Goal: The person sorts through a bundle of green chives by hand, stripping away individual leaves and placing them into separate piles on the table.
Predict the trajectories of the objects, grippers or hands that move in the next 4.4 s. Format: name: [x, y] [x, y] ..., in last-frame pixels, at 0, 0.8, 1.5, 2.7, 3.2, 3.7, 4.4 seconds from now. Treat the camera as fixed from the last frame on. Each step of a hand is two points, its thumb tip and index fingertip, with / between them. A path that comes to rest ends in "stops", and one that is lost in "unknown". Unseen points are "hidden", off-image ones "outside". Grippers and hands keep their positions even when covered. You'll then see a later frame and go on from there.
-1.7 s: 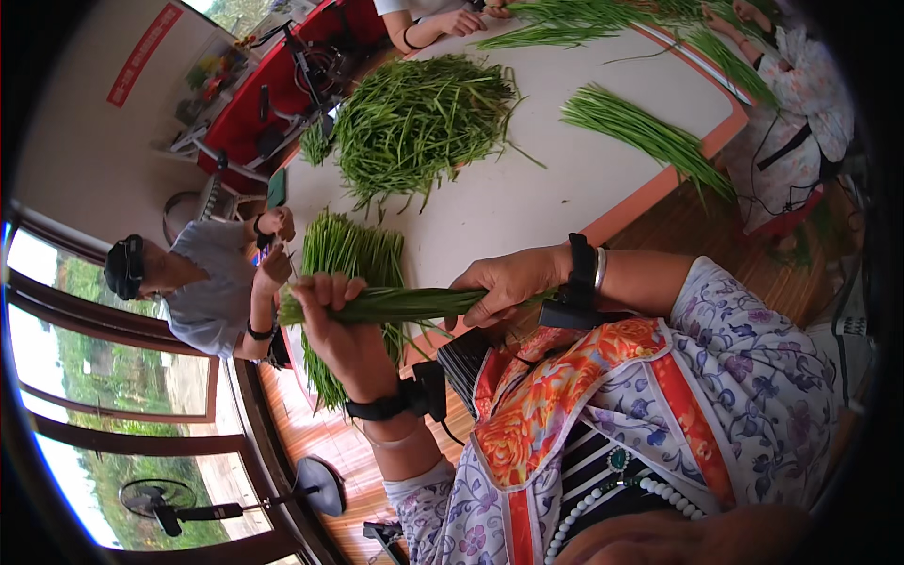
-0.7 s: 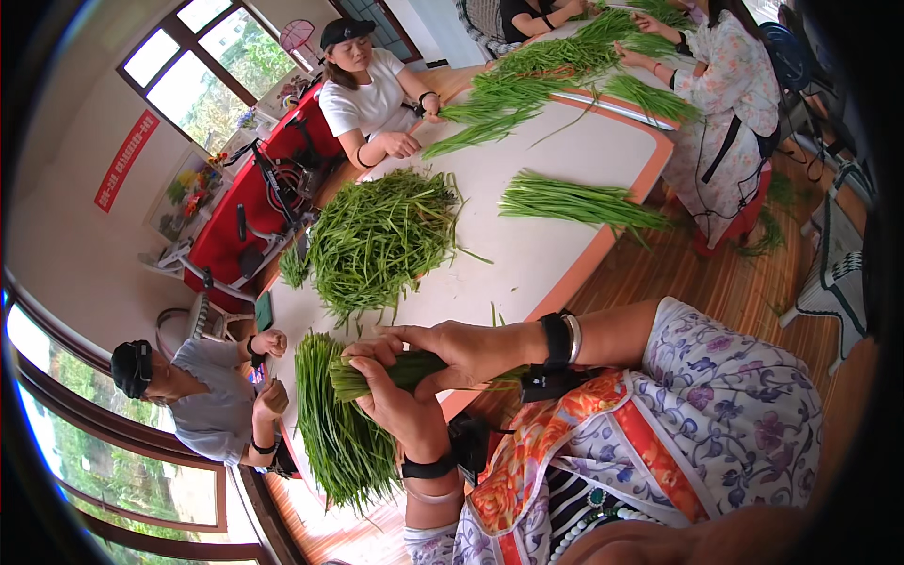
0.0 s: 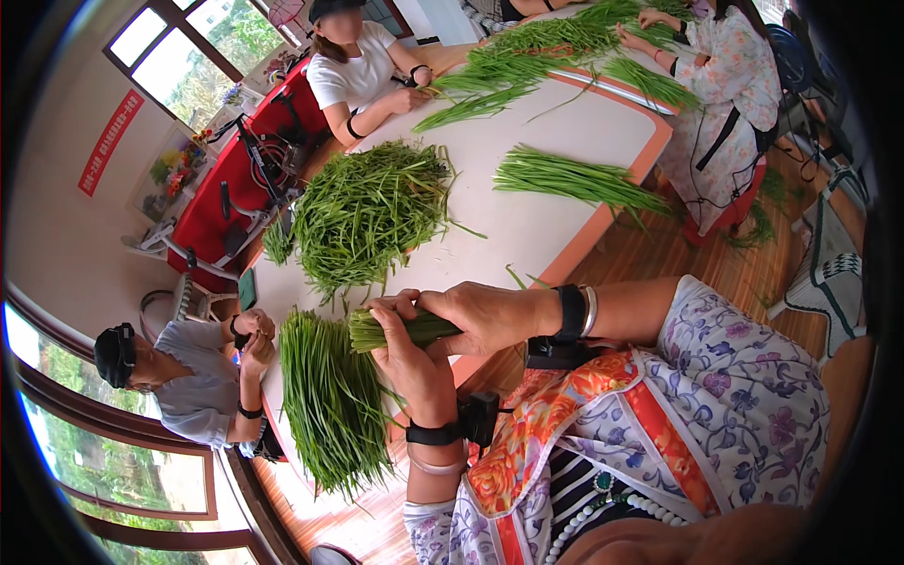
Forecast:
thick bundle of green chives: [421, 328] [569, 116] [574, 166] [545, 198] stops
left hand: [375, 309]/[401, 311] [421, 350]/[412, 345] [430, 360]/[419, 357] [446, 369]/[440, 370] [452, 364]/[446, 368] [450, 367]/[444, 368] [426, 371]/[436, 369]
right hand: [435, 349]/[414, 313] [556, 129]/[570, 116] [557, 164]/[561, 151] [385, 325]/[380, 327] [384, 334]/[372, 331] [390, 329]/[387, 326] [420, 356]/[419, 354]

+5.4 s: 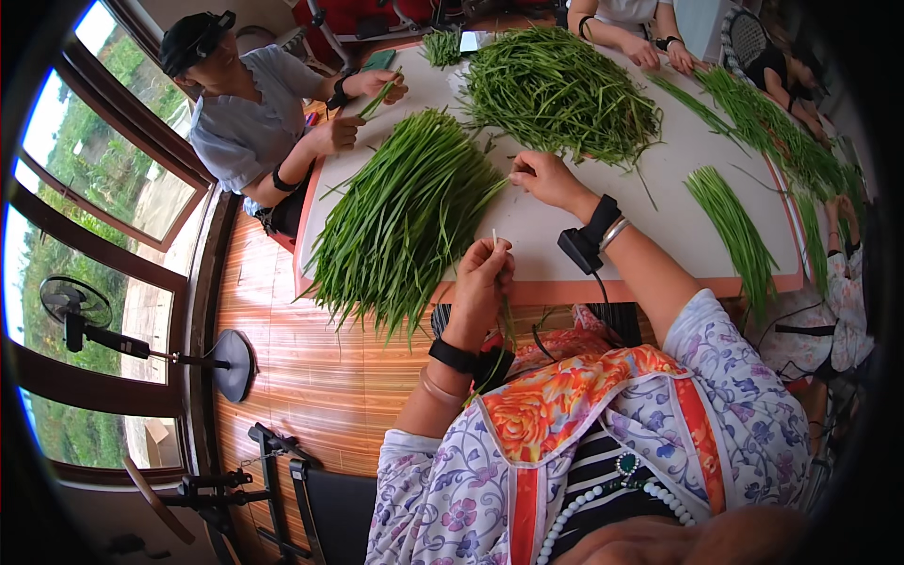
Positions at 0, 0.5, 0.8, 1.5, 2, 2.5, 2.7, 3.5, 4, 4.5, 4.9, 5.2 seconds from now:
small bunch of green chives: [501, 290] [499, 292] [462, 264] [505, 281] [477, 287] [469, 272] [492, 267] [482, 295] [460, 300] [465, 300] [473, 301] [479, 295]
left hand: [503, 244]/[506, 246] [508, 250]/[508, 254] [460, 214]/[479, 225] [508, 237]/[524, 245] [471, 246]/[480, 256] [475, 231]/[489, 240] [510, 229]/[516, 229] [493, 259]/[502, 274] [459, 263]/[469, 275] [466, 263]/[477, 274] [472, 264]/[482, 271] [486, 264]/[492, 268]
right hand: [512, 175]/[518, 173] [568, 135]/[569, 136] [609, 136]/[605, 137] [514, 215]/[516, 214] [503, 189]/[502, 178] [545, 197]/[550, 191] [549, 235]/[556, 223] [525, 198]/[537, 207] [506, 184]/[502, 172] [514, 198]/[507, 187] [510, 186]/[506, 174] [513, 200]/[513, 193]

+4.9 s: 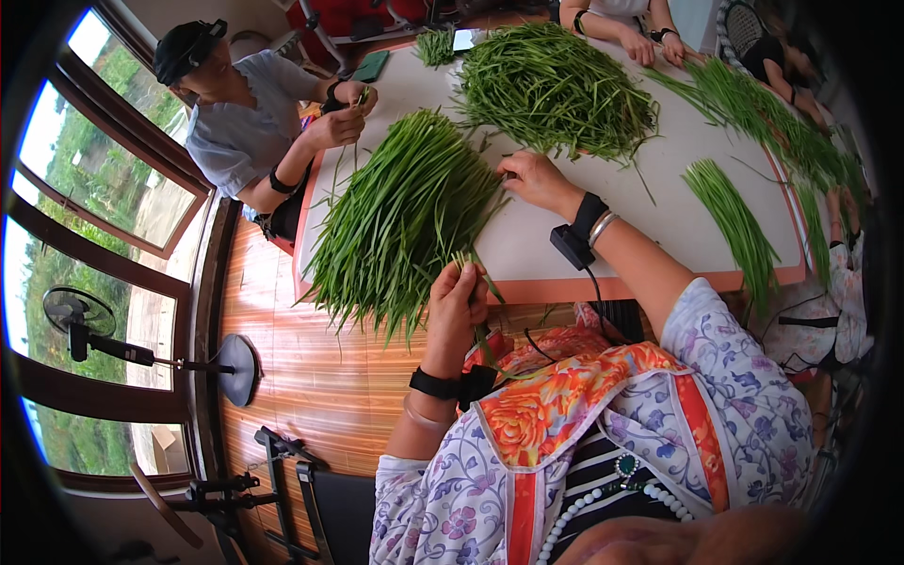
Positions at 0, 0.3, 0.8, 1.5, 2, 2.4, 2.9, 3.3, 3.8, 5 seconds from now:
small bunch of green chives: [470, 299] [477, 294] [481, 279] [476, 290] [462, 290] [473, 265] [481, 263] [490, 279] [432, 284] [441, 293]
left hand: [469, 263]/[479, 270] [483, 263]/[489, 266] [499, 254]/[496, 248] [486, 255]/[493, 265] [468, 253]/[476, 254] [493, 244]/[488, 231] [498, 239]/[494, 221] [510, 254]/[509, 253] [424, 241]/[438, 249] [437, 254]/[448, 266]
right hand: [506, 183]/[502, 172] [509, 197]/[509, 190] [530, 238]/[531, 232] [516, 180]/[517, 175] [522, 186]/[524, 180] [531, 222]/[529, 211] [530, 230]/[527, 218] [523, 233]/[522, 222] [512, 205]/[514, 196] [498, 201]/[491, 199]

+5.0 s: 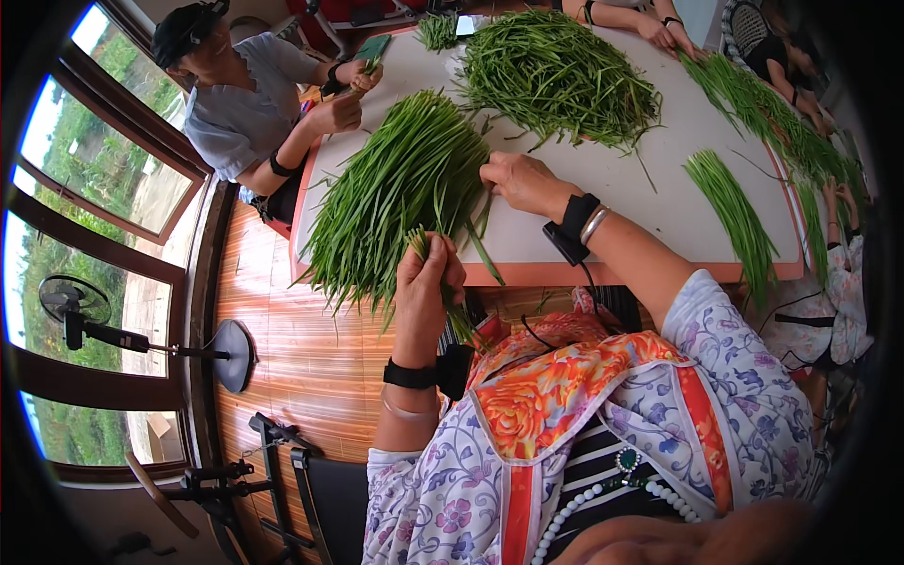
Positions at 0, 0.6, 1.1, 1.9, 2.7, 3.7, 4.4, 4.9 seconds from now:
small bunch of green chives: [439, 275] [456, 276] [467, 277] [471, 273] [494, 277] [463, 271] [494, 282] [445, 281]
right hand: [498, 184]/[491, 182] [525, 177]/[523, 173] [540, 179]/[534, 179] [596, 134]/[602, 132] [529, 173]/[533, 172] [569, 134]/[572, 148] [531, 216]/[540, 212] [554, 189]/[557, 184]

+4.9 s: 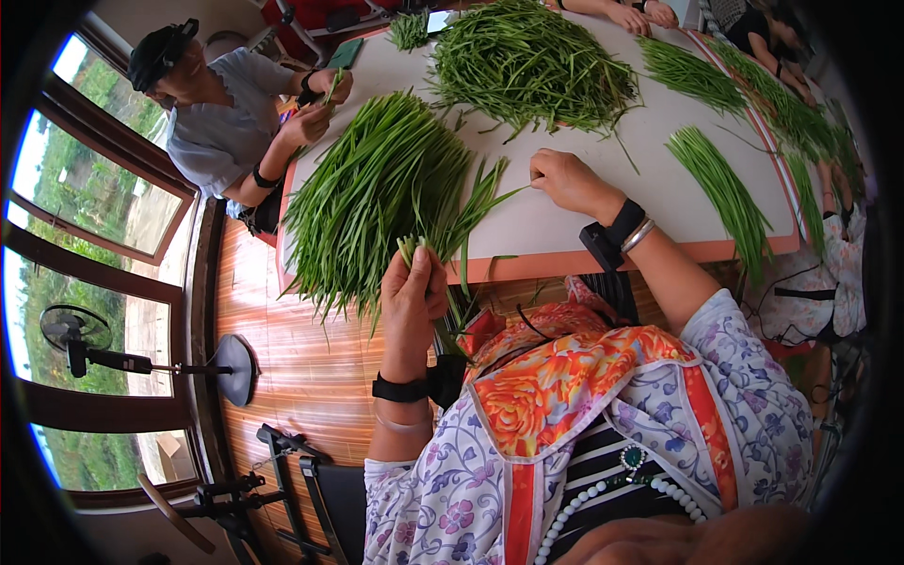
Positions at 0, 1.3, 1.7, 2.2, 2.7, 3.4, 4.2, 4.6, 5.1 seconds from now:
small bunch of green chives: [427, 285] [361, 315] [436, 282] [434, 274] [445, 243] [331, 317] [373, 294] [451, 257] [281, 363]
left hand: [420, 249]/[432, 263] [353, 281]/[376, 292] [432, 241]/[444, 251] [432, 236]/[439, 245] [465, 213]/[464, 205] [298, 276]/[310, 270] [373, 248]/[387, 248] [471, 234]/[469, 225] [245, 333]/[270, 338]
right hand: [536, 180]/[539, 174] [510, 165]/[505, 159] [502, 166]/[498, 156] [510, 161]/[513, 152] [486, 203]/[489, 186] [508, 157]/[505, 152] [506, 165]/[509, 158] [478, 219]/[484, 201] [506, 155]/[505, 148]

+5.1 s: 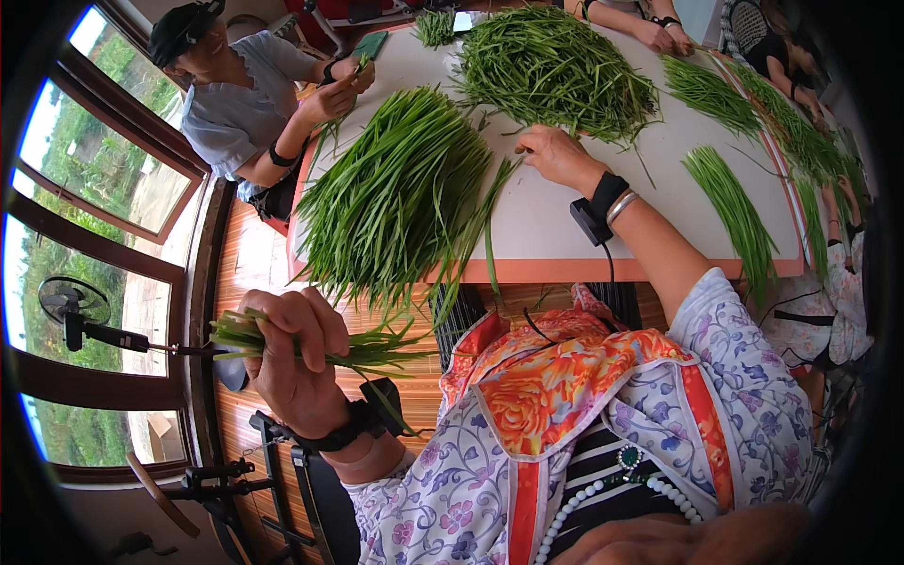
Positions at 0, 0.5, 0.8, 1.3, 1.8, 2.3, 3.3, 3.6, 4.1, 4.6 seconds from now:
small bunch of green chives: [304, 342] [446, 266] [476, 253] [487, 252] [456, 252] [431, 258] [462, 276] [432, 280] [443, 267] [476, 251]
left hand: [269, 309]/[294, 316] [453, 228]/[465, 240] [492, 215]/[498, 218] [507, 224]/[504, 226] [465, 212]/[475, 220] [410, 213]/[422, 217] [483, 242]/[487, 247] [444, 241]/[458, 255] [459, 234]/[466, 241] [493, 231]/[490, 222]
right hand: [526, 158]/[525, 152] [534, 165]/[534, 159] [533, 212]/[532, 205] [527, 219]/[523, 210] [530, 174]/[526, 168] [517, 190]/[514, 182] [530, 187]/[535, 187] [539, 172]/[536, 164] [531, 175]/[534, 170] [505, 219]/[501, 210]

